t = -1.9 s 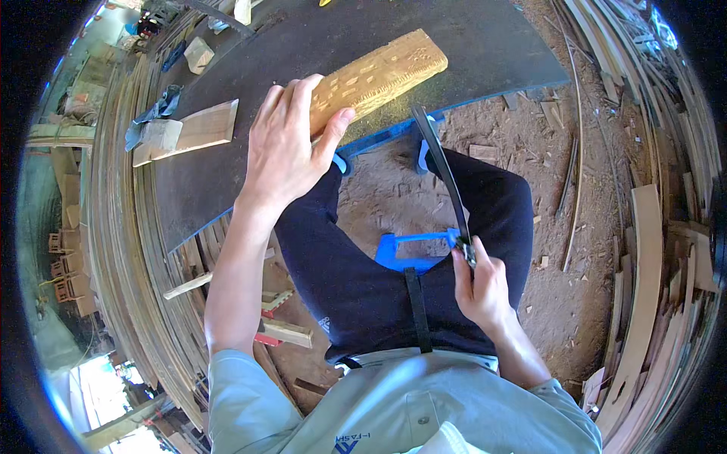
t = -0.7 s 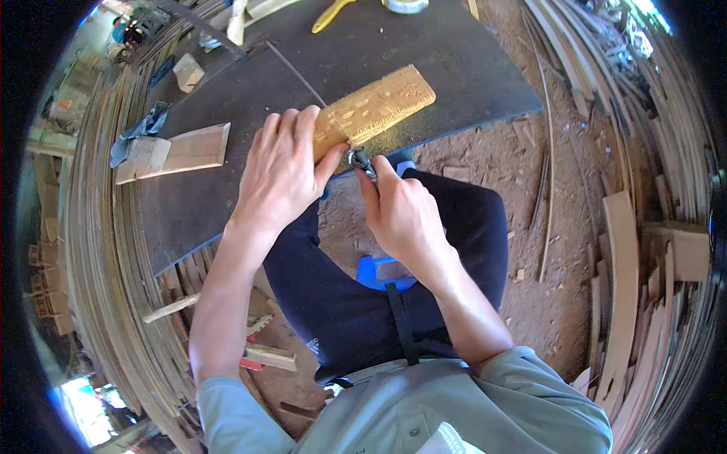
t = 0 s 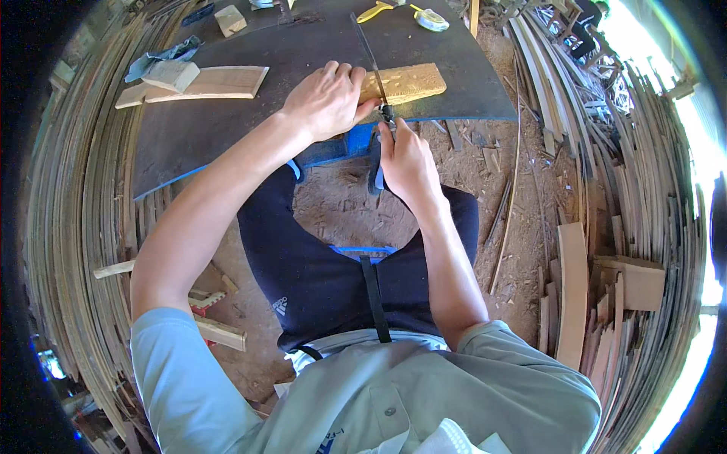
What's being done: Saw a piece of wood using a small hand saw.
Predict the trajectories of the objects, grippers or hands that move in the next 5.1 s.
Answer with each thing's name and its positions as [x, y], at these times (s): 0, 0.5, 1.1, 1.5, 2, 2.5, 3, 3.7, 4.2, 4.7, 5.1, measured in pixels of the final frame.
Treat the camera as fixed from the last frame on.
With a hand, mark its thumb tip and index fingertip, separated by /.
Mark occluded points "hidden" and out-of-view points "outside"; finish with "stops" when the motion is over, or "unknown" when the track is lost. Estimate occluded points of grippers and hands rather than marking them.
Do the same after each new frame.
small hand saw with black handle: [381, 91] [419, 196] [377, 101] [375, 108] [366, 103] [426, 192] [423, 105] [447, 129] [442, 134] [430, 131] [371, 110]
left hand: [367, 101]/[349, 77] [375, 99]/[353, 69] [366, 101]/[350, 78] [365, 101]/[352, 78] [361, 102]/[349, 75] [360, 99]/[346, 70] [363, 109]/[371, 86] [359, 79]/[349, 55] [367, 77]/[357, 67] [369, 109]/[373, 79] [361, 104]/[353, 72]
right hand: [382, 123]/[393, 137] [416, 223]/[422, 229] [379, 137]/[393, 143] [375, 135]/[390, 142] [372, 142]/[385, 144] [420, 222]/[429, 226] [405, 133]/[407, 140] [417, 158]/[418, 171] [414, 168]/[416, 179] [405, 168]/[407, 179] [376, 148]/[386, 152]

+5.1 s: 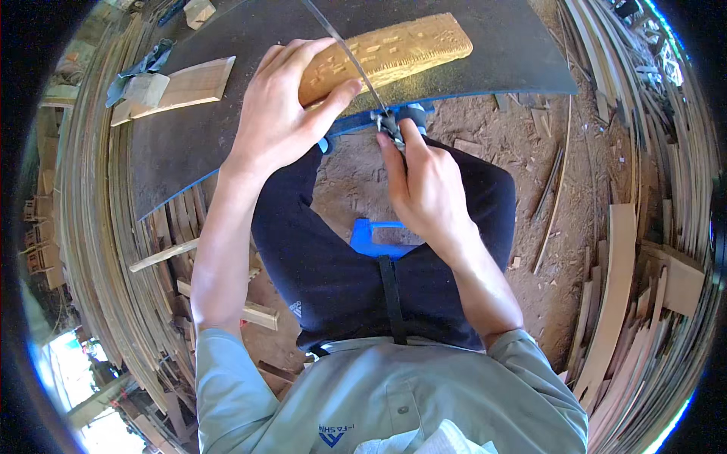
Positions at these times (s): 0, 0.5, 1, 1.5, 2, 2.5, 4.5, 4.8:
small hand saw with black handle: [371, 90] [362, 88] [372, 96] [468, 204] [361, 60] [361, 65] [494, 259] [483, 202]
yellowish notched wood block: [375, 61] [378, 62] [387, 58] [375, 56] [379, 55] [381, 54] [389, 44] [384, 47]
left hand: [353, 84]/[336, 42] [354, 84]/[334, 50] [349, 88]/[330, 52] [356, 81]/[329, 47] [352, 86]/[329, 52] [347, 84]/[330, 47] [403, 56]/[401, 38] [402, 50]/[399, 36]
right hand: [382, 142]/[399, 145] [375, 133]/[394, 131] [378, 147]/[395, 140] [446, 239]/[452, 231] [366, 109]/[387, 111] [371, 116]/[393, 118] [453, 287]/[459, 301] [443, 241]/[457, 265]

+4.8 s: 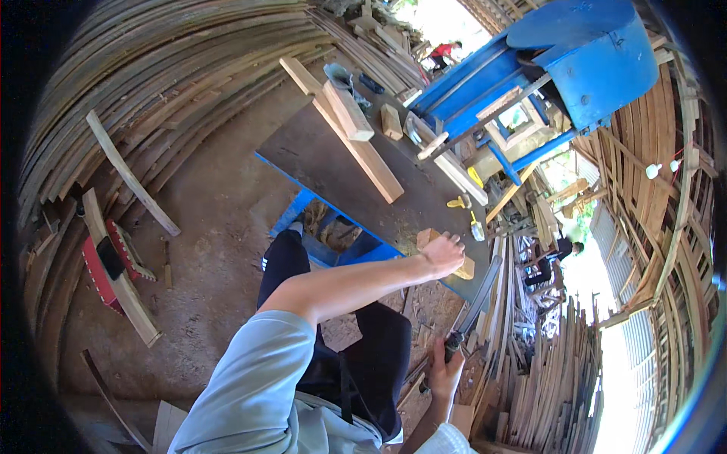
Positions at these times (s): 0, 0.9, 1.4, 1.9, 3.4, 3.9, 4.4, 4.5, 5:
small hand saw with black handle: [465, 325] [459, 300] [454, 298] [431, 329] [433, 260] [411, 324] [439, 292] [433, 296] [443, 306]
left hand: [449, 260]/[449, 253] [450, 270]/[452, 258] [446, 264]/[445, 257] [433, 250]/[438, 224] [431, 256]/[435, 236] [430, 255]/[435, 233] [438, 262]/[428, 237] [437, 262]/[430, 237] [440, 261]/[444, 246]
right hand: [437, 338]/[433, 353] [434, 308]/[431, 319] [433, 306]/[429, 315] [421, 342]/[409, 350] [425, 282]/[426, 288] [408, 340]/[409, 343] [427, 307]/[419, 310] [423, 310]/[414, 316] [426, 318]/[421, 326]

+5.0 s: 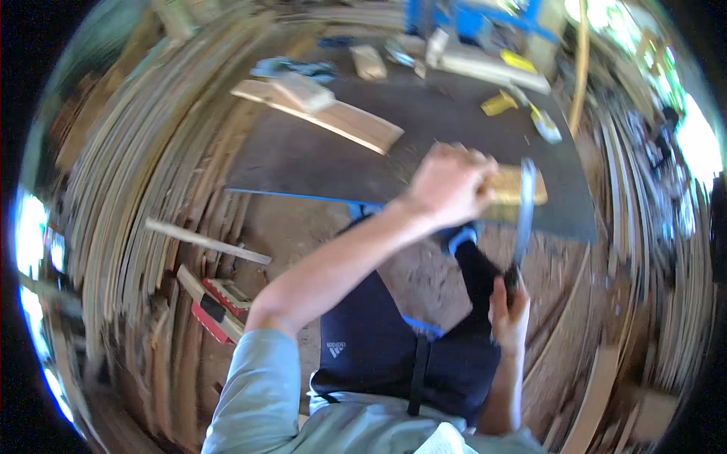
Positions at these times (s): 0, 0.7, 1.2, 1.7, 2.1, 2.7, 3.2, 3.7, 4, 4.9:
small hand saw with black handle: [519, 254] [474, 196] [473, 192] [470, 198] [501, 311] [504, 214] [496, 246] [522, 250] [517, 247] [496, 250]
yellowish notched wood block: [498, 185] [489, 183] [490, 183] [489, 184] [479, 175] [483, 180] [485, 179] stops
left hand: [486, 195]/[483, 171] [466, 192]/[467, 159] [469, 192]/[466, 161] [464, 193]/[464, 157] [464, 190]/[464, 155] [472, 195]/[460, 160] [477, 191]/[475, 187] [437, 115]/[431, 124] [484, 181]/[467, 146] [493, 191]/[486, 169]
right hand: [496, 279]/[494, 290] [470, 228]/[478, 238] [469, 226]/[479, 235] [465, 231]/[473, 240] [487, 338]/[490, 339] [487, 240]/[490, 248] [479, 269]/[477, 275] [500, 277]/[495, 288] [494, 276]/[494, 289] [474, 279]/[475, 289]

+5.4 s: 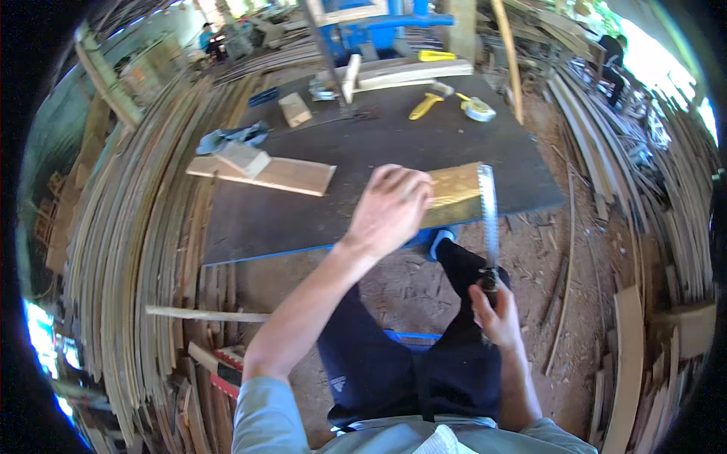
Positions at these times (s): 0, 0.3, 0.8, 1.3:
small hand saw with black handle: [492, 252] [500, 258] [485, 257] [456, 238]
left hand: [430, 197]/[425, 195] [416, 181]/[406, 175] [440, 188]/[414, 176] [431, 215]/[410, 168]
right hand: [474, 288]/[478, 296] [478, 290]/[481, 300] [466, 290]/[471, 298] [454, 268]/[463, 269]

